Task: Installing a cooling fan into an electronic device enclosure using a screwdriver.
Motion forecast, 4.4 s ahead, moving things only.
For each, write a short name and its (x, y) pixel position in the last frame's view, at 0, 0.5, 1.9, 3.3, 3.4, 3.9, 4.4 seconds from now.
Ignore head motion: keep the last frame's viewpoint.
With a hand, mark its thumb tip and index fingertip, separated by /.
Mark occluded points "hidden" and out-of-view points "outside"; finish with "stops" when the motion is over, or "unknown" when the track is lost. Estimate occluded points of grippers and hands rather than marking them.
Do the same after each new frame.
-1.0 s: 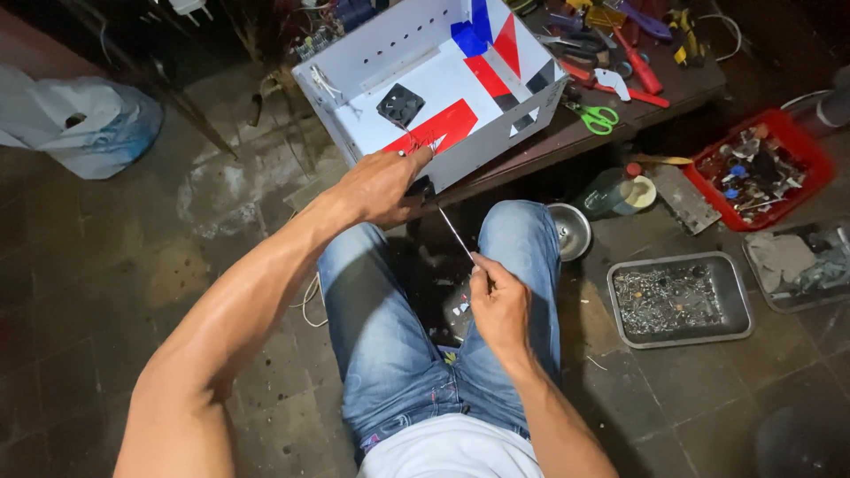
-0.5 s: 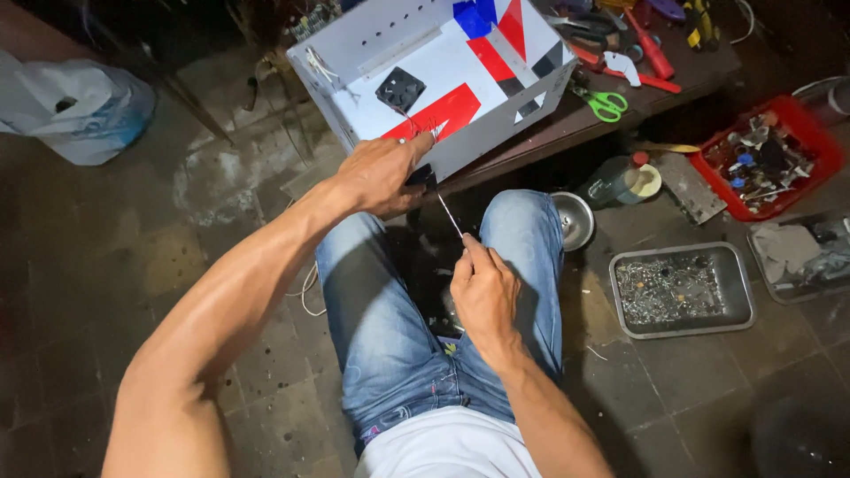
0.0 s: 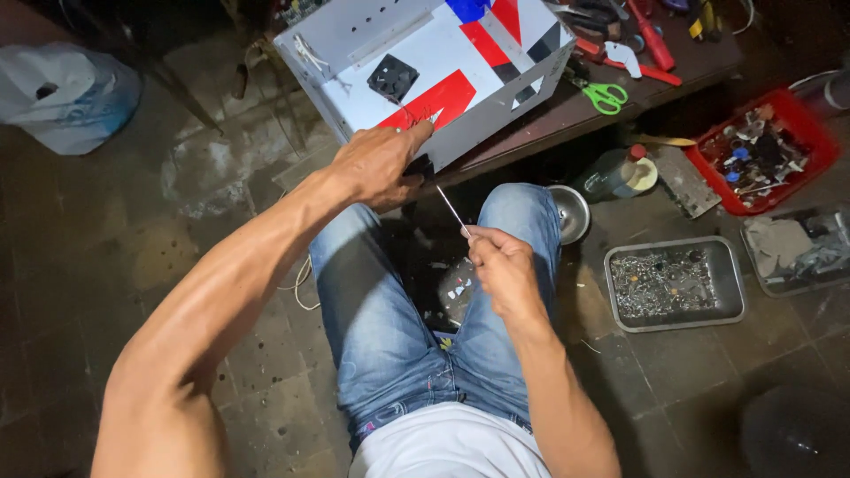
thin metal-shaft screwdriver: (465, 228) (463, 231) (451, 252) (444, 233) (444, 236) (439, 227) (434, 229)
left hand: (417, 183)/(421, 153) (417, 183)/(420, 151) (414, 183)/(420, 152) (419, 183)/(422, 155) (418, 185)/(421, 157) (416, 183)/(417, 151) (401, 181)/(422, 132)
right hand: (474, 241)/(465, 227) (471, 245)/(461, 231) (466, 268)/(453, 252) (452, 246)/(441, 232) (450, 245)/(438, 233) (450, 241)/(438, 230) (445, 245)/(438, 226)

